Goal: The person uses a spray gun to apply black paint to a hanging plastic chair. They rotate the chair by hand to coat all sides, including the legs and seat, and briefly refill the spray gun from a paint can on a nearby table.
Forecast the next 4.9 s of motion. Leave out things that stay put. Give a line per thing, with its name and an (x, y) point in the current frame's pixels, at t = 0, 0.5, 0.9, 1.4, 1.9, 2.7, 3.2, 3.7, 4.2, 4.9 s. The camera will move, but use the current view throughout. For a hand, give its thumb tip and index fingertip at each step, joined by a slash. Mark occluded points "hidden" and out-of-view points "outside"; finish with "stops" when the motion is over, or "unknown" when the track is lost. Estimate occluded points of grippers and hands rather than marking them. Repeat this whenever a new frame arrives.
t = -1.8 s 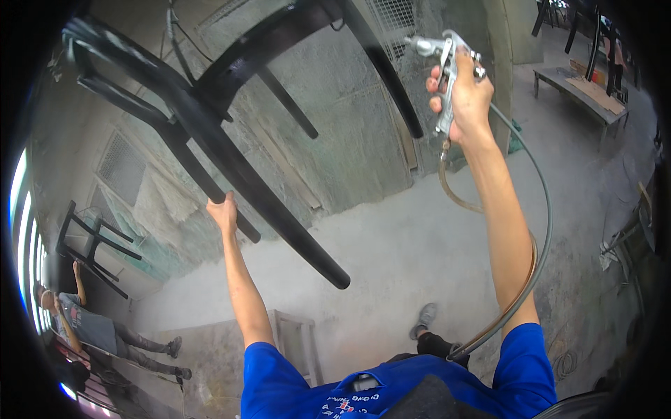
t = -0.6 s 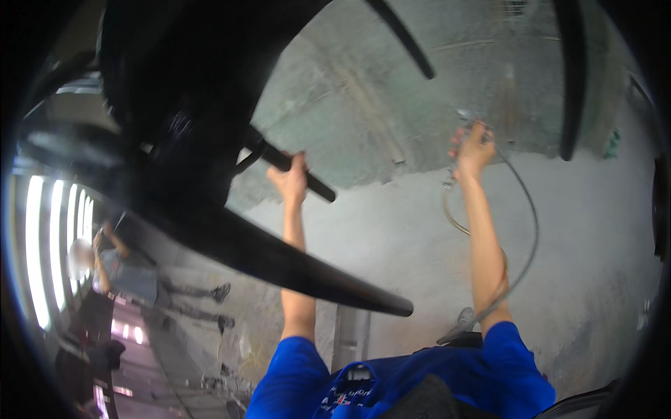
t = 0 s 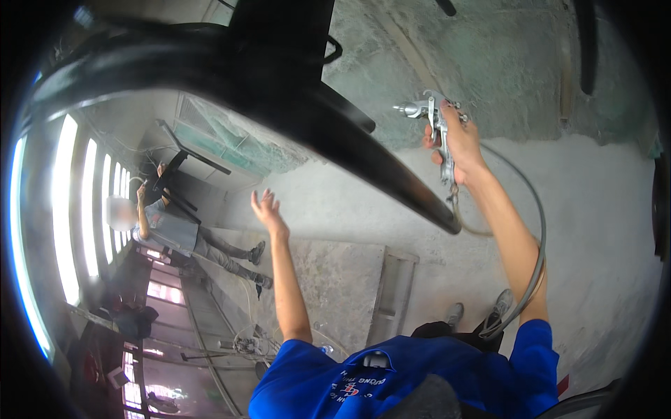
silver spray gun with hoses: (436, 120) (623, 199) (525, 301) outside (448, 357) (342, 318) (328, 334) (311, 352) (289, 374) (175, 276)
black chair: (267, 47) (267, 47) (267, 47) (321, 55) (298, 105) (302, 171) (242, 113) (193, 141) (248, 69) (171, 173)
left hand: (264, 197)/(254, 192) (279, 179)/(288, 178) (309, 157)/(336, 155) (319, 207)/(357, 190) (322, 224)/(359, 203) (304, 242)/(327, 233) (328, 229)/(366, 215) (369, 305)/(412, 281) (282, 200)/(298, 175) (248, 237)/(269, 216)
right hand: (441, 101)/(432, 118) (643, 205)/(606, 201) (530, 291)/(522, 291) outside (454, 374)/(454, 344) (355, 336)/(335, 310) unknown

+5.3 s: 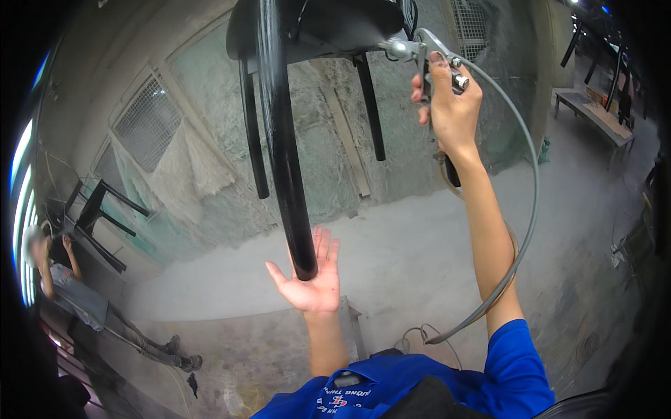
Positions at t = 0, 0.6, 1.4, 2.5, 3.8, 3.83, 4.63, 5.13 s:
silver spray gun with hoses: (428, 59) (511, 22) (346, 155) (268, 132) hidden hidden (414, 33) (295, 106)
black chair: (309, 29) (344, 17) (285, 73) (190, 198) (247, 104) (244, 106) (184, 157) (158, 142)
left hand: (267, 264)/(298, 230) (287, 258)/(322, 234) (266, 288)/(286, 269) (239, 327)/(244, 292) (350, 288)/(371, 267) (331, 291)/(353, 271) (303, 311)/(347, 300) (303, 311)/(351, 302)
right hand: (438, 60)/(426, 65) outside/(495, 5) (349, 181)/(318, 144) (272, 146)/(256, 129) (235, 71)/(274, 35) (284, 97)/(321, 61) (408, 35)/(404, 37) (299, 90)/(303, 105)

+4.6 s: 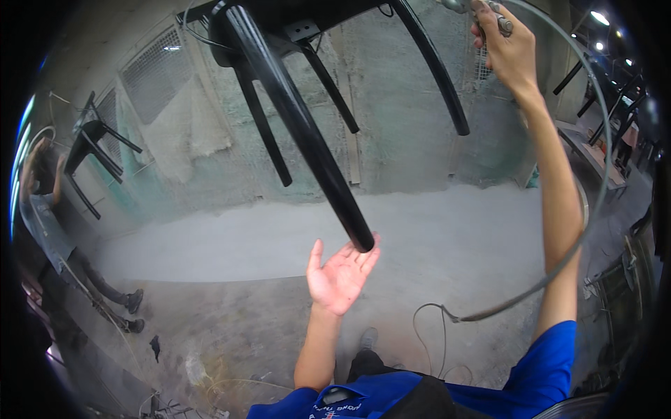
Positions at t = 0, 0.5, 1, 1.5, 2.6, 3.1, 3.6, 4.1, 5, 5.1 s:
silver spray gun with hoses: (477, 10) (413, 12) outside outside (343, 96) (281, 111) (304, 112) (343, 198) (494, 176) (497, 172)
black chair: (288, 21) outside outside (291, 17) (278, 93) (268, 96) (276, 104) (264, 67) (302, 56) (308, 56)
left hand: (316, 241)/(365, 234) (319, 237)/(371, 233) (322, 236)/(370, 232) (319, 239)/(362, 230) (253, 248)/(268, 234) (238, 250)/(258, 236) (233, 265)/(244, 254) (229, 250)/(248, 244) (325, 204)/(354, 199) (342, 192)/(370, 186)
right hand: (475, 9)/(467, 12) (431, 0)/(410, 18) outside outside (340, 104)/(351, 94) (280, 117)/(291, 109) (316, 114)/(306, 111) (351, 211)/(345, 196) (510, 190)/(498, 190) (511, 192)/(506, 181)

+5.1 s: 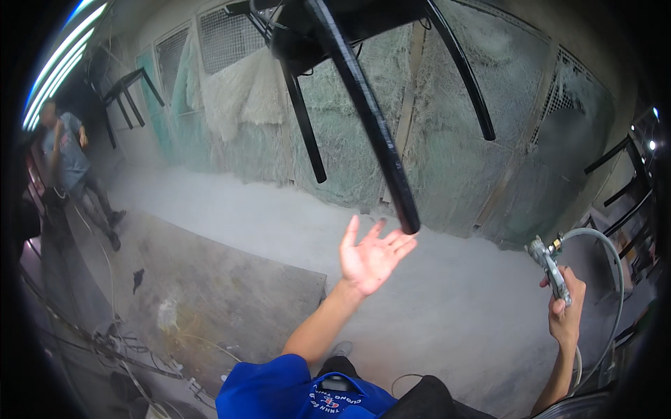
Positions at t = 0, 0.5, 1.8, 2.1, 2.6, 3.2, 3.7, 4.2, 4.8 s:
silver spray gun with hoses: (550, 267) (606, 139) (417, 307) (452, 344) (457, 401) (473, 345) (461, 346) (379, 247) (177, 95)
black chair: (341, 21) (312, 23) (271, 77) (271, 77) (271, 77) (271, 77) (271, 77) (271, 77) (225, 35)
left hand: (351, 216)/(389, 220) (393, 181)/(411, 192) (254, 412)/(248, 410) (313, 349)/(307, 348) (355, 332)/(351, 328) (262, 240)/(282, 241) unknown
right hand: (557, 310)/(553, 278) (621, 291)/(632, 127) (421, 336)/(442, 300) (442, 365)/(454, 356) (454, 411)/(448, 411) (470, 369)/(480, 352) (455, 377)/(474, 349) (370, 314)/(398, 234) (182, 112)/(191, 81)

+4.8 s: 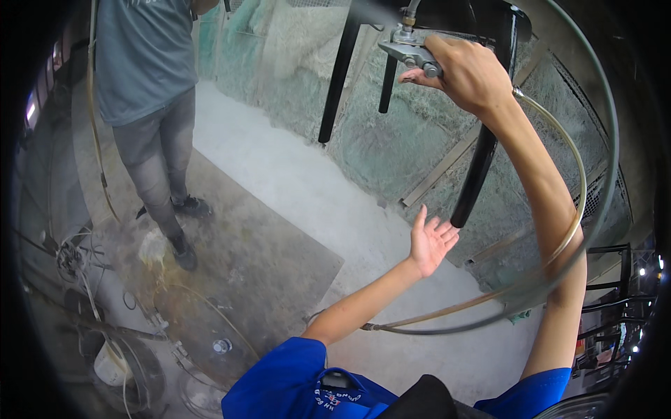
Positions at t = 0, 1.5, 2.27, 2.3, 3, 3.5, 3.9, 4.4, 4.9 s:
silver spray gun with hoses: (411, 52) (464, 328) (495, 407) (494, 411) (515, 409) (542, 394) (595, 381) (597, 370) (595, 385)
black chair: (446, 21) (609, 235) stops
black chair: (624, 283) (624, 283) (624, 283) (624, 283) (611, 320) (615, 361) hidden hidden hidden
left hand: (421, 206)/(436, 221) (310, 295)/(308, 295) (469, 336)/(471, 331) (477, 345)/(480, 338) (573, 339)/(575, 334) (591, 380)/(594, 371) unknown
right hand: (409, 80)/(440, 57) (450, 346)/(467, 337) (490, 409)/(494, 410) (490, 413)/(493, 414) (509, 414)/(518, 409) (541, 396)/(544, 392) (592, 386)/(597, 377) (597, 371)/(600, 364) (591, 387)/(596, 385)

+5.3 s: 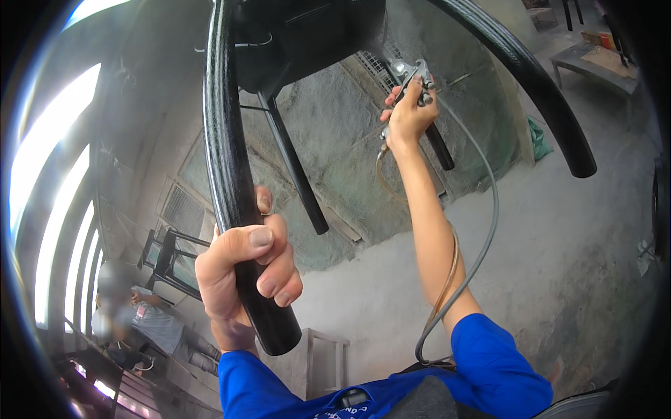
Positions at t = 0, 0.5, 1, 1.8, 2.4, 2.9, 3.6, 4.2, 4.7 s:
silver spray gun with hoses: (413, 84) (454, 205) (324, 155) (392, 233) (402, 24) outside outside (414, 41) (401, 132)
black chair: (304, 34) (297, 45) (268, 80) (286, 71) (301, 51) (302, 49) (285, 69) (284, 95) (283, 88)
left hand: (250, 225)/(263, 195) (264, 201)/(273, 171) (258, 243)/(264, 208) (309, 231)/(302, 211) (322, 229)/(310, 217) (323, 237)/(309, 226) (323, 235)/(313, 227) (278, 223)/(271, 225) (277, 213)/(275, 217)
right hand: (416, 82)/(412, 77) (452, 205)/(460, 200) (339, 147)/(326, 155) (387, 248)/(391, 218) (381, 20)/(386, 0) outside (217, 5)/outside (416, 41)/(410, 36) (409, 133)/(404, 117)

